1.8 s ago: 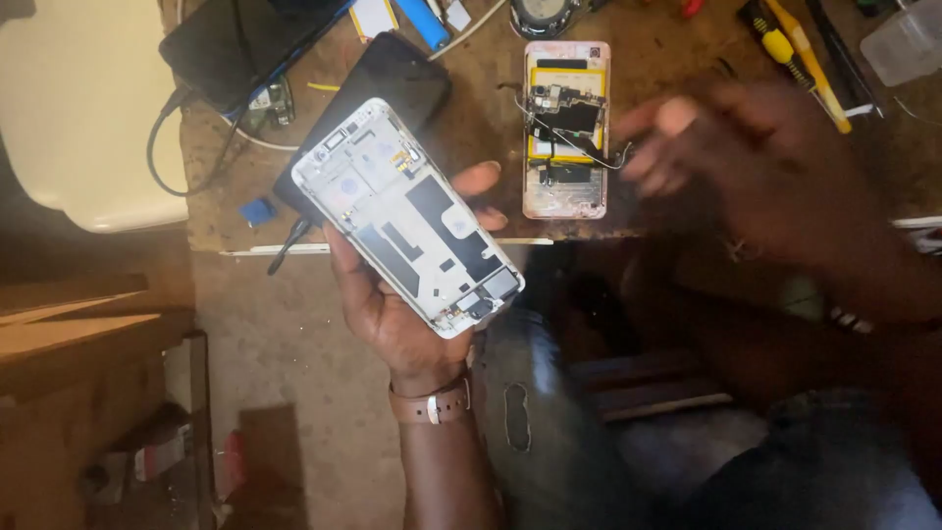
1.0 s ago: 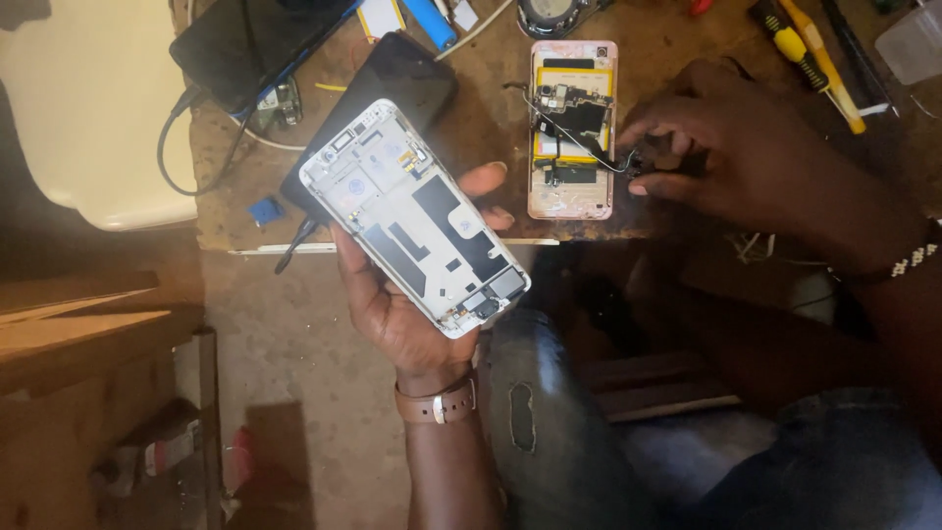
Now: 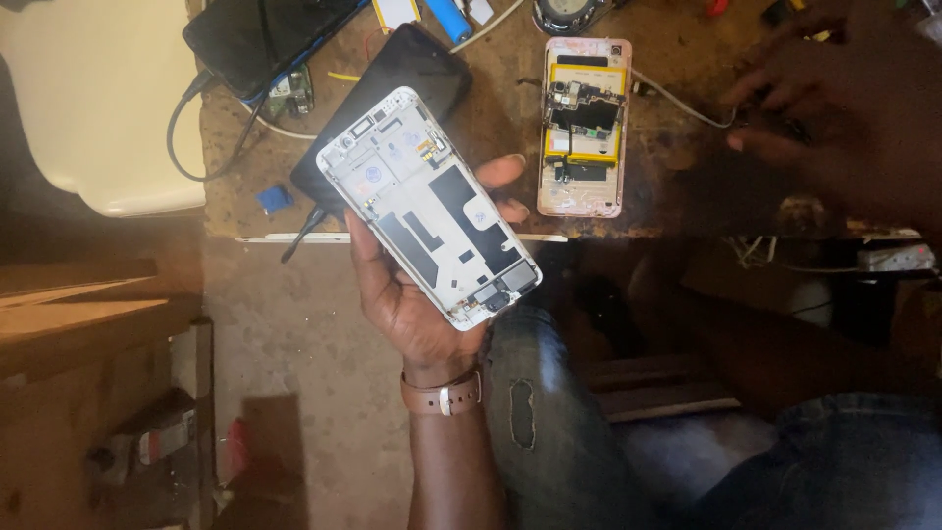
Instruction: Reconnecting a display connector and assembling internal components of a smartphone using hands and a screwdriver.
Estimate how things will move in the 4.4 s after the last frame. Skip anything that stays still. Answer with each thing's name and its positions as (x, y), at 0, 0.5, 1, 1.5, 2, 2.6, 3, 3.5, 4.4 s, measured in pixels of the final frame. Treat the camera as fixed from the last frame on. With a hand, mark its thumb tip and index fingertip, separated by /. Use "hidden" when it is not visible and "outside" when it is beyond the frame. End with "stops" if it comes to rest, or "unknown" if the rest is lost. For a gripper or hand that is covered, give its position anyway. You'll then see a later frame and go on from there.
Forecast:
white phone screen frame: (428, 208) (458, 206) (446, 206) (449, 205) (450, 204) (444, 202) (444, 201) (445, 201) (454, 197)
charging board with flex cable and antenna wires: (743, 118) (633, 166) (482, 299) (483, 300) (485, 296) (483, 296) (480, 301) (483, 288) (481, 305)
small black and silver speaker module: (512, 278) (535, 281) (532, 279) (529, 277) (525, 276) (507, 278) (505, 278) (517, 267) (502, 275)
left hand: (351, 222)/(433, 141) (376, 217)/(492, 149) (375, 220)/(507, 161) (373, 214)/(510, 164) (375, 216)/(474, 140) (367, 209)/(476, 140) (366, 208)/(480, 141) (369, 210)/(482, 145) (379, 206)/(484, 140)
right hand: (729, 140)/(736, 98) (643, 188)/(662, 128) (498, 318)/(516, 268) (501, 326)/(515, 275) (540, 311)/(522, 249) (536, 298)/(526, 261) (536, 296)/(529, 276) (550, 268)/(551, 253) (533, 286)/(528, 282)

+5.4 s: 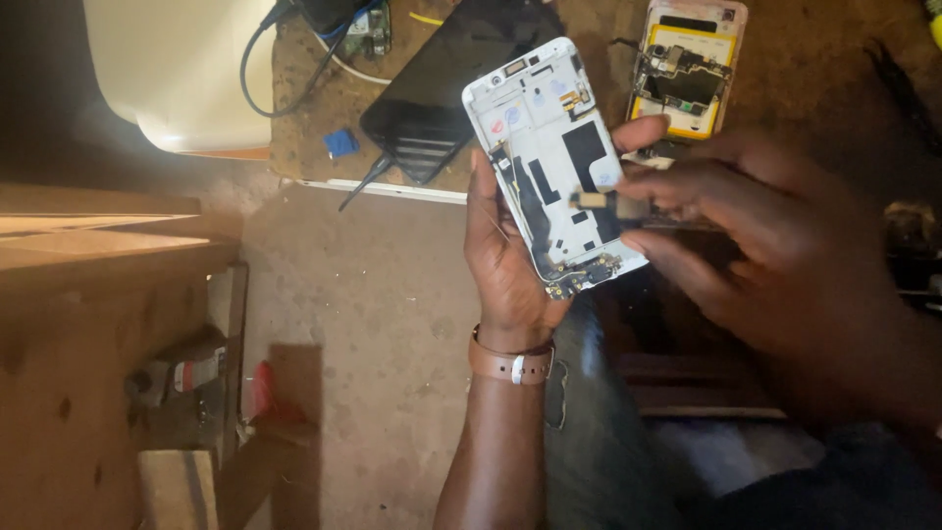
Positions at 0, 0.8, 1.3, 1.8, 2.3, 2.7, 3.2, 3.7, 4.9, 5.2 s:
white phone screen frame: (553, 166) (541, 167) (540, 170) (538, 170) (545, 169) (549, 172) (574, 178) (555, 173) stops
charging board with flex cable and antenna wires: (577, 271) (565, 280) (573, 289) (593, 277) (599, 262) (583, 268) (606, 272) (589, 262) (589, 273) (592, 273)
small black and silver speaker module: (615, 203) (593, 196) (591, 197) (586, 197) (593, 197) (595, 199) (643, 193) (731, 114) (702, 124) (702, 124)
left hand: (473, 158)/(585, 88) (462, 164)/(589, 106) (458, 163)/(595, 114) (458, 166)/(583, 111) (432, 177)/(579, 107) (505, 166)/(590, 113) (570, 167)/(619, 114) (545, 161)/(574, 117) (508, 164)/(600, 111) (508, 166)/(594, 114)
right hand: (624, 238)/(623, 185) (606, 294)/(607, 266) (616, 300)/(614, 275) (644, 282)/(638, 254) (646, 270)/(644, 237) (641, 289)/(634, 222) (649, 218)/(663, 174) (731, 145)/(746, 99) (649, 289)/(629, 251) (650, 286)/(636, 253)

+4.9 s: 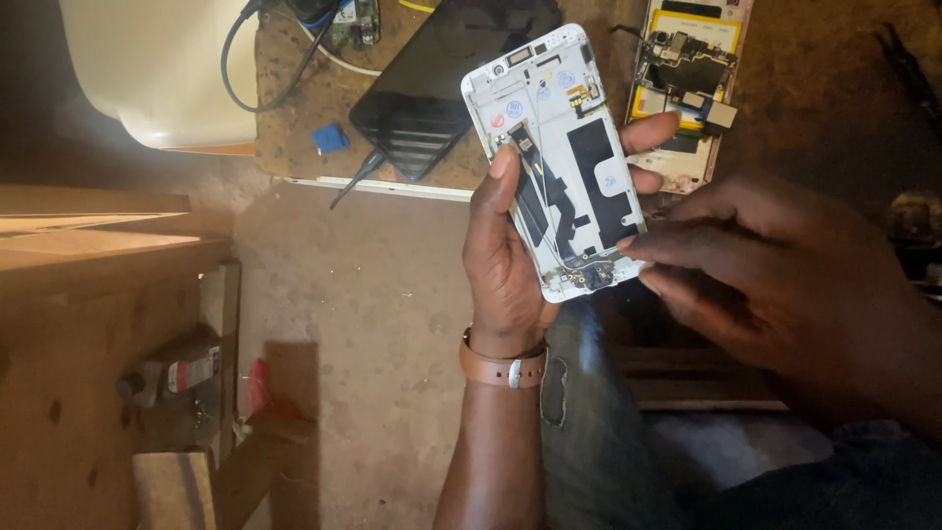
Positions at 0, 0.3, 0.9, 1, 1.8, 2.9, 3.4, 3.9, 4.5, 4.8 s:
left hand: (504, 152)/(601, 96) (503, 155)/(594, 99) (502, 152)/(602, 104) (502, 151)/(606, 109) (500, 152)/(600, 105) (515, 152)/(617, 109) (516, 154)/(621, 118) (506, 143)/(624, 111) (489, 145)/(583, 101) (494, 147)/(587, 113)
right hand: (650, 284)/(629, 245) (651, 282)/(637, 246) (609, 312)/(613, 254) (602, 310)/(612, 255) (608, 310)/(604, 247) (605, 279)/(588, 251) (609, 278)/(600, 271) (652, 241)/(616, 210) (639, 290)/(618, 239) (601, 295)/(600, 253)

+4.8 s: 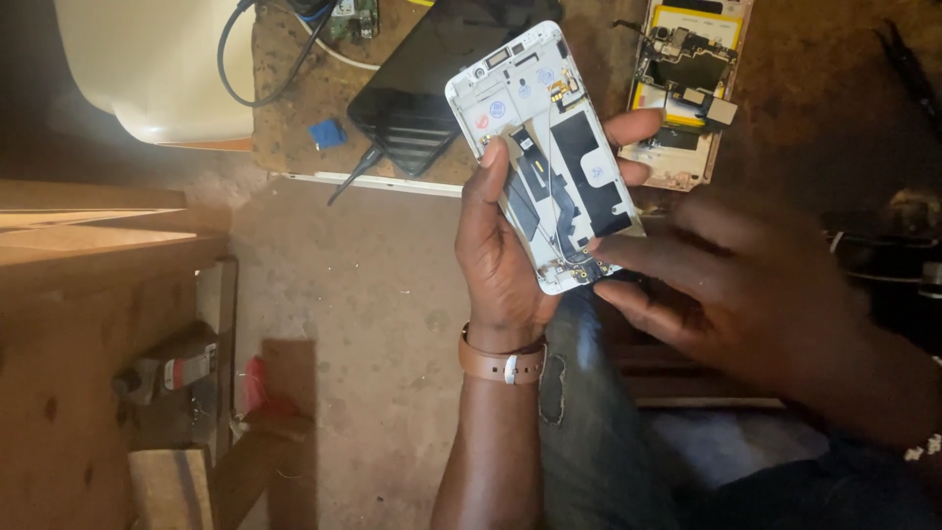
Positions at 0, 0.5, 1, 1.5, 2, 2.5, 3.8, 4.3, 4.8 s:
left hand: (496, 144)/(589, 110) (497, 144)/(595, 109) (460, 154)/(593, 97) (456, 155)/(585, 90) (457, 156)/(592, 93) (459, 153)/(596, 95) (454, 152)/(579, 89) (449, 152)/(567, 90) (454, 148)/(577, 95)
right hand: (602, 294)/(602, 252) (595, 282)/(607, 256) (600, 281)/(604, 262) (596, 277)/(610, 254) (595, 281)/(611, 257) (605, 277)/(614, 255) (610, 282)/(584, 277) (620, 294)/(596, 260) (595, 288)/(594, 261)

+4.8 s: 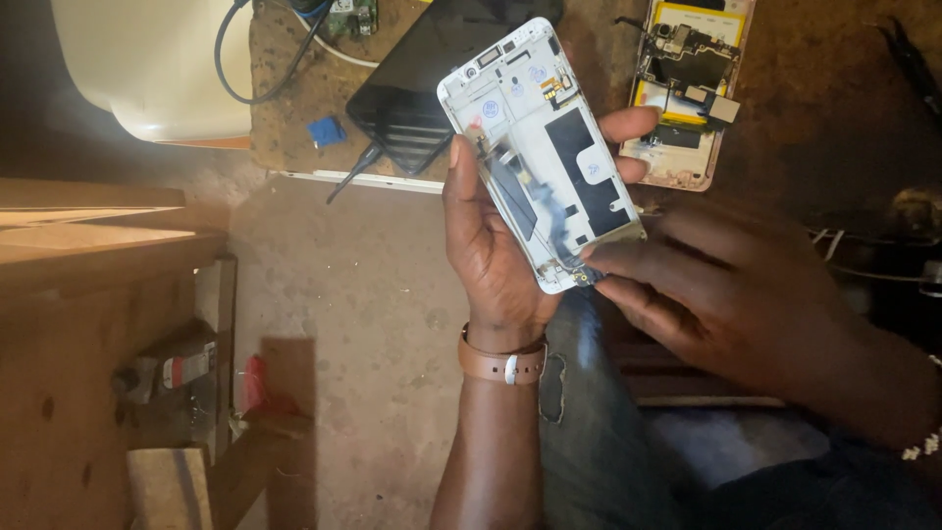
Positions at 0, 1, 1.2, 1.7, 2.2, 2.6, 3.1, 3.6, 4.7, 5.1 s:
charging board with flex cable and antenna wires: (583, 266) (689, 174) (698, 172) (685, 177) (683, 181) (682, 182) (683, 184) (667, 192) (653, 219) (597, 249)
left hand: (455, 146)/(580, 92) (458, 141)/(532, 76) (453, 147)/(569, 109) (455, 146)/(558, 101) (455, 148)/(508, 90) (452, 144)/(507, 88) (456, 144)/(519, 78) (458, 135)/(560, 69) (458, 143)/(580, 92) (453, 140)/(589, 93)
right hand: (597, 288)/(596, 261) (713, 190)/(724, 167) (718, 197)/(727, 164) (705, 205)/(713, 171) (707, 212)/(714, 179) (703, 211)/(710, 181) (705, 213)/(712, 182) (689, 220)/(694, 188) (666, 264)/(670, 270) (631, 276)/(632, 222)

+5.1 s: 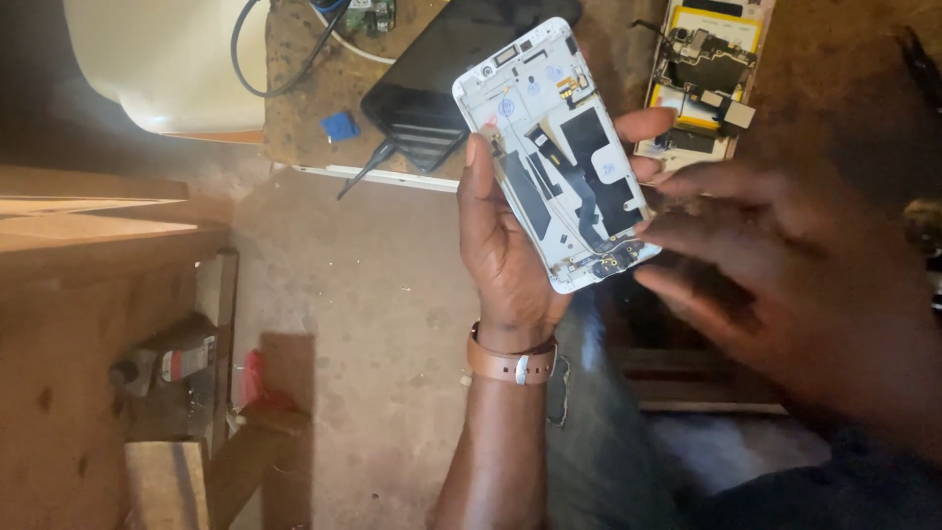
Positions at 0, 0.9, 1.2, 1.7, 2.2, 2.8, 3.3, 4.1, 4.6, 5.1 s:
charging board with flex cable and antenna wires: (612, 255) (606, 258) (609, 254) (606, 258) (599, 266) (594, 273) (593, 270) (597, 265) (705, 212) (626, 231)
left hand: (472, 143)/(610, 99) (476, 145)/(599, 96) (479, 144)/(608, 102) (477, 145)/(595, 95) (474, 151)/(606, 98) (468, 163)/(586, 63) (468, 155)/(536, 87) (475, 140)/(563, 52) (472, 145)/(577, 58) (464, 145)/(575, 62)
right hand: (646, 283)/(649, 229) (658, 272)/(639, 241) (665, 266)/(647, 238) (659, 264)/(638, 239) (619, 283)/(615, 250) (616, 292)/(607, 265) (611, 279)/(607, 263) (597, 286)/(599, 263) (755, 214)/(752, 196) (660, 240)/(661, 245)

